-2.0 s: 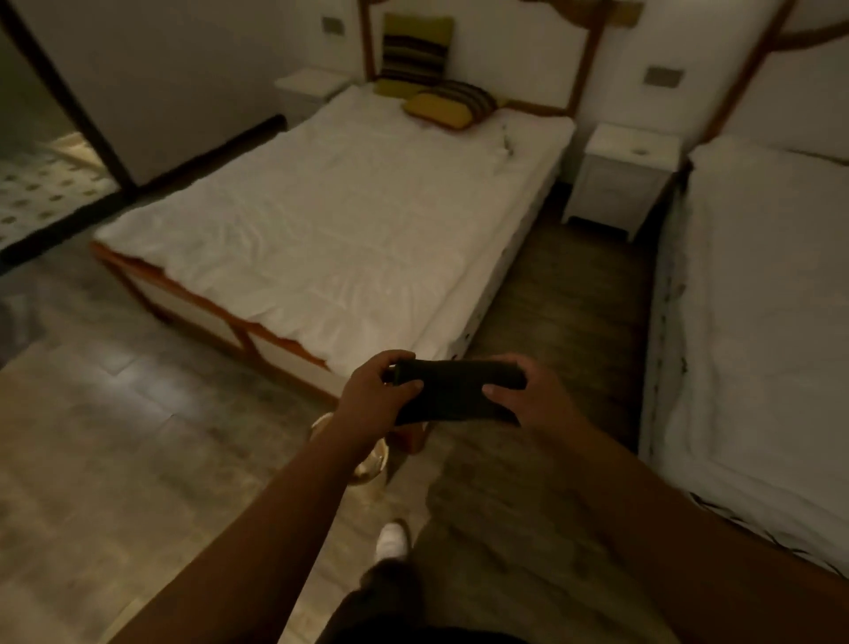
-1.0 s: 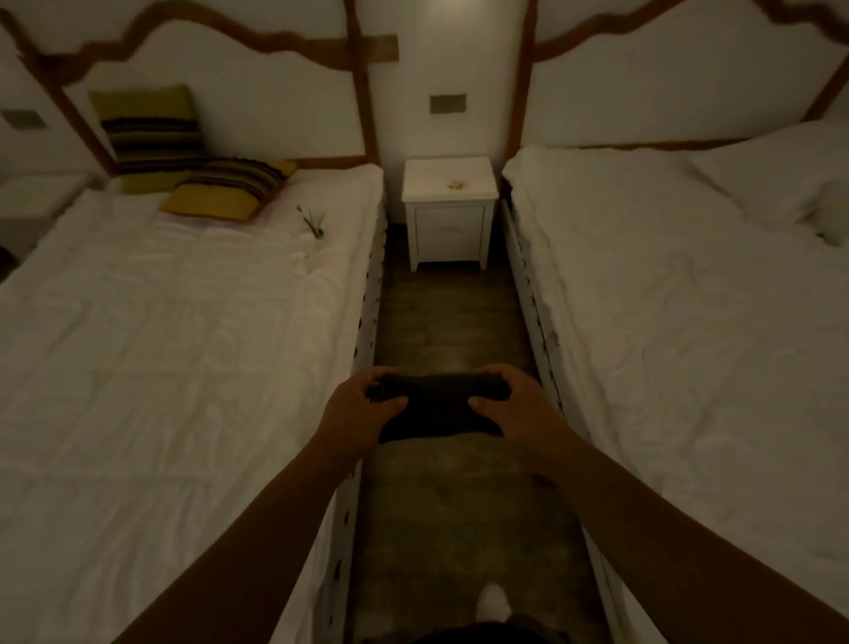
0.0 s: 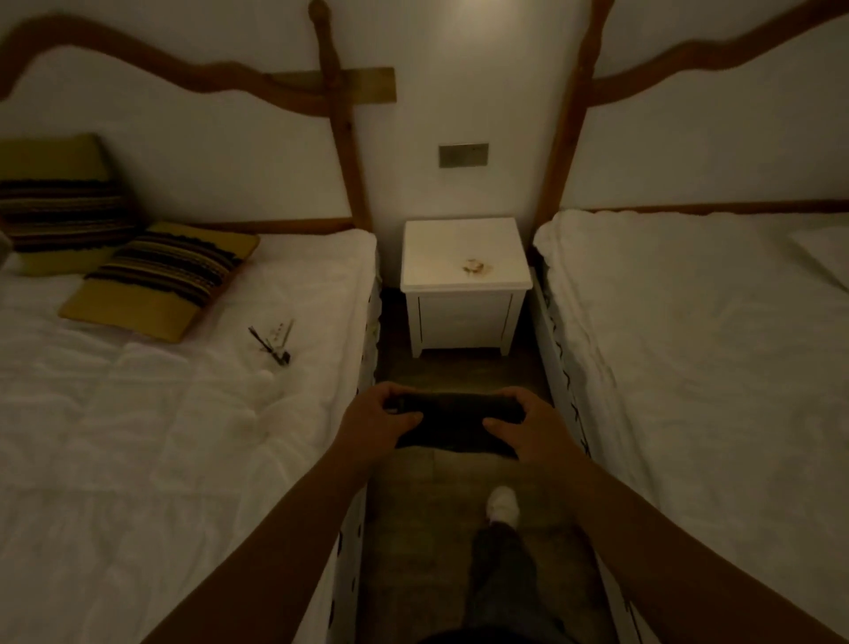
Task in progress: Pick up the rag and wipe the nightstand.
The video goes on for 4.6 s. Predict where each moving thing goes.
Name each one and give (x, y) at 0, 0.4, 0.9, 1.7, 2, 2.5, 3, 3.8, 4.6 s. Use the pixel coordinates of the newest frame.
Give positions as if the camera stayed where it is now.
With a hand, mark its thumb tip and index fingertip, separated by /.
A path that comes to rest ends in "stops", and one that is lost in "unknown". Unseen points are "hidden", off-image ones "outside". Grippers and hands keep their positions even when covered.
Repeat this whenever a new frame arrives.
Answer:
dark cleaning rag: (454, 422) (471, 273) (438, 209) (424, 230) (427, 233) (426, 230) (424, 231) (428, 273) (448, 265)
left hand: (420, 416)/(418, 394) (447, 272)/(444, 256) (419, 206)/(417, 198) (410, 228)/(409, 222) (418, 236)/(408, 225) (428, 277)/(418, 264) (426, 274)/(413, 261) (431, 259)/(430, 253) (430, 252)/(429, 254)
right hand: (482, 420)/(488, 398) (492, 271)/(495, 256) (454, 206)/(456, 199) (433, 228)/(437, 223) (437, 232)/(442, 226) (414, 242)/(413, 228) (416, 240)/(412, 231) (429, 274)/(421, 271) (434, 269)/(433, 266)

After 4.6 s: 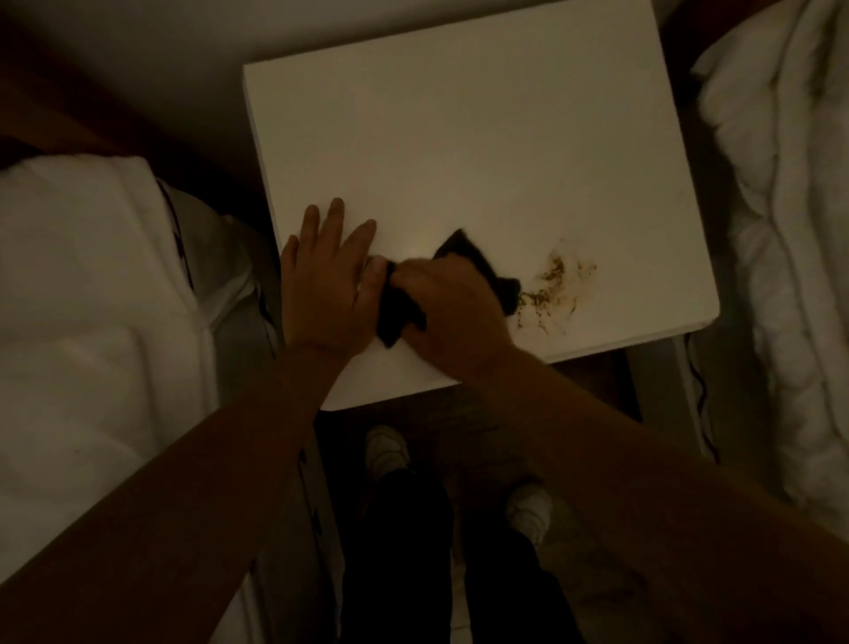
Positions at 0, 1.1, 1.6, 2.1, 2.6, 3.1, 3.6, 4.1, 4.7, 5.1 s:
dark cleaning rag: (447, 287) (439, 250) (619, 231) (422, 333) (573, 213) (399, 348) (633, 250) (476, 299) (317, 384) (541, 343)
left hand: (377, 251)/(366, 222) (380, 260)/(361, 221) (382, 263)/(365, 226) (368, 296)/(356, 261) (372, 300)/(366, 269) (364, 300)/(356, 267) (375, 315)/(358, 275) (378, 315)/(350, 275) (274, 381)/(290, 367) (385, 446)/(348, 406)
right hand: (404, 310)/(398, 294) (438, 258)/(431, 212) (591, 263)/(606, 210) (426, 364)/(402, 326) (555, 252)/(562, 199) (406, 376)/(364, 346) (649, 288)/(637, 239) (449, 335)/(460, 285) (333, 421)/(289, 398) (566, 386)/(542, 348)

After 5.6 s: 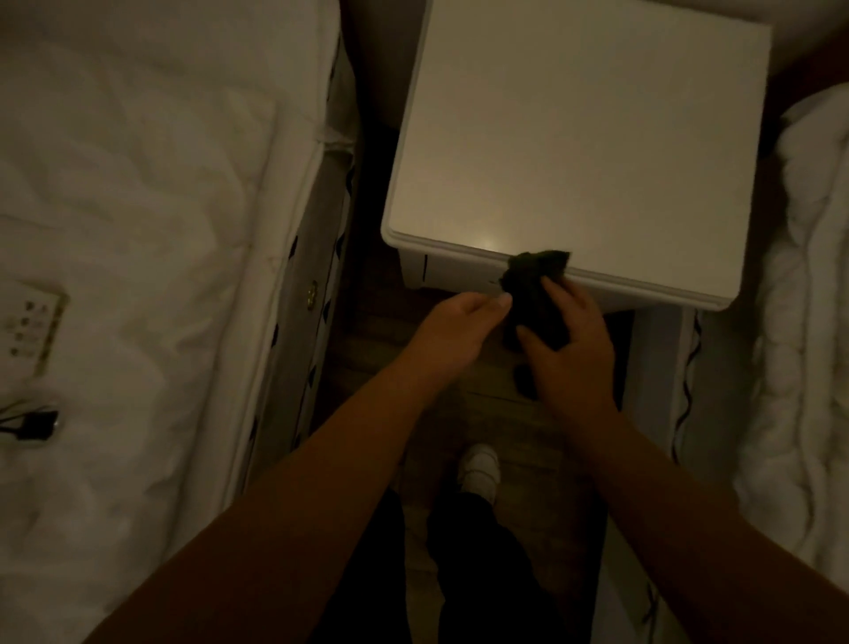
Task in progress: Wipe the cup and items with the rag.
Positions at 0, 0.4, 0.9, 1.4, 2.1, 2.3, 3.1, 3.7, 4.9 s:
dark cleaning rag: (535, 308) (380, 318) (86, 517) outside outside outside outside outside outside
left hand: (504, 295)/(505, 299) (361, 329)/(336, 291) (123, 531)/(23, 487) outside outside outside outside outside outside
right hand: (520, 326)/(544, 277) (379, 351)/(355, 291) (110, 539)/(38, 503) outside outside outside outside outside outside

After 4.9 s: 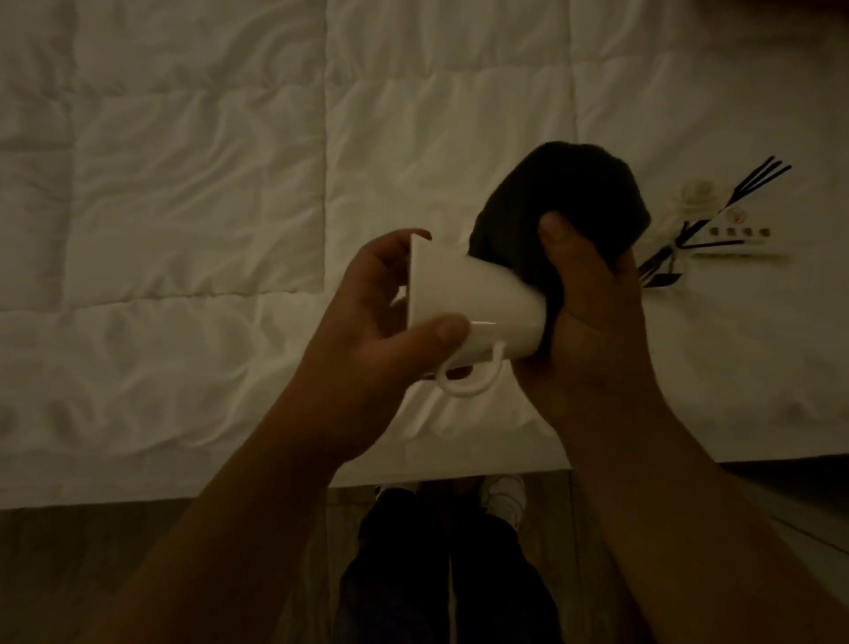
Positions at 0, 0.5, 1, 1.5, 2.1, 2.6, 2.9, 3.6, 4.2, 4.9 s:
dark cleaning rag: (557, 219) (563, 262) (563, 264) (539, 284) (464, 332) (632, 324) (684, 330) (665, 255) (637, 284) (616, 310)
white mug: (471, 307) (455, 254) (446, 257) (422, 281) (453, 344) (436, 241) stops
white mug: (580, 244) (580, 244) (580, 244) (580, 244) (580, 244) (580, 244) (580, 244) (578, 318) (574, 345) (525, 273)
left hand: (466, 327)/(441, 243) (418, 251)/(453, 246) (445, 254)/(437, 220) (475, 329)/(349, 187) (492, 385)/(418, 213) (473, 281)/(428, 175) (592, 281)/(564, 170) (583, 373)/(593, 250) (571, 393)/(569, 276) (508, 276)/(560, 278)
right hand: (527, 225)/(543, 180) (563, 254)/(584, 227) (524, 255)/(582, 213) (517, 299)/(548, 233) (452, 343)/(431, 299) (626, 340)/(635, 290) (687, 343)/(677, 292) (640, 251)/(661, 224) (628, 279)/(637, 258) (556, 320)/(624, 280)

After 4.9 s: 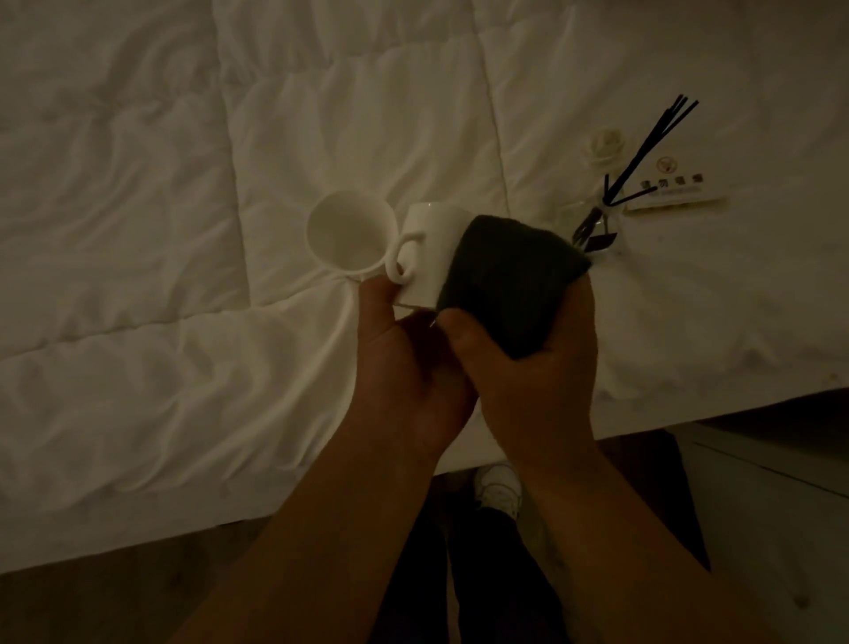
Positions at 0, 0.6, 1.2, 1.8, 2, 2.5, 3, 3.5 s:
dark cleaning rag: (511, 281) (533, 267) (538, 276) (554, 266) (589, 270) (642, 271) (690, 283) (805, 302)
white mug: (435, 256) (434, 236) (457, 285) (458, 233) (462, 236) (536, 299) (467, 213) (464, 214)
left hand: (411, 262)/(474, 256) (453, 256)/(443, 238) (509, 335)/(439, 211) (500, 265)/(456, 219) (492, 273)/(459, 227) (526, 347)/(514, 217) (501, 254)/(466, 150) (626, 220)/(599, 199)
right hand: (451, 302)/(513, 248) (485, 265)/(532, 223) (496, 291)/(525, 240) (548, 250)/(526, 221) (554, 279)/(601, 229) (614, 265)/(642, 234) (680, 272)/(704, 243) (790, 290)/(833, 264)

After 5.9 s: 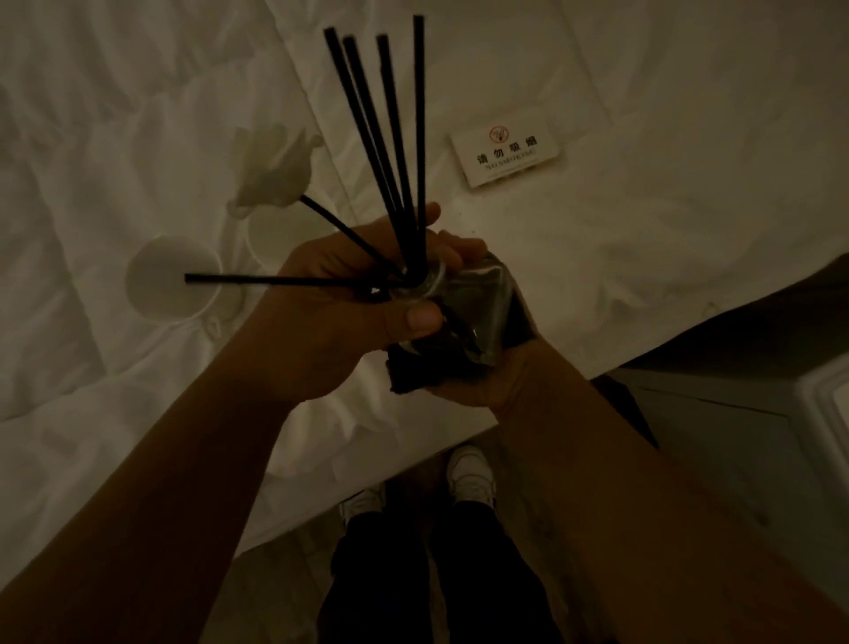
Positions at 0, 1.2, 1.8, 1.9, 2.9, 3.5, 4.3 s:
dark cleaning rag: (464, 356) (521, 188) (634, 158) (642, 145) (624, 90) (577, 86) (712, 37)
glass reed diffuser with white flower: (458, 312) (408, 189) (420, 195) stops
white no-smoking sign: (505, 147) (505, 147) (505, 147) (505, 147) (580, 106) (590, 143) (605, 199)
left hand: (454, 298)/(461, 228) (440, 184)/(419, 133) (443, 209)/(410, 183) (473, 238)/(411, 208) (611, 138)/(555, 58) (595, 124)/(572, 78) (606, 181)/(589, 163)
right hand: (421, 258)/(373, 285) (534, 150)/(513, 144) (666, 108)/(629, 113) (679, 91)/(637, 100) (599, 92)/(606, 52) (580, 94)/(558, 60) (691, 9)/outside

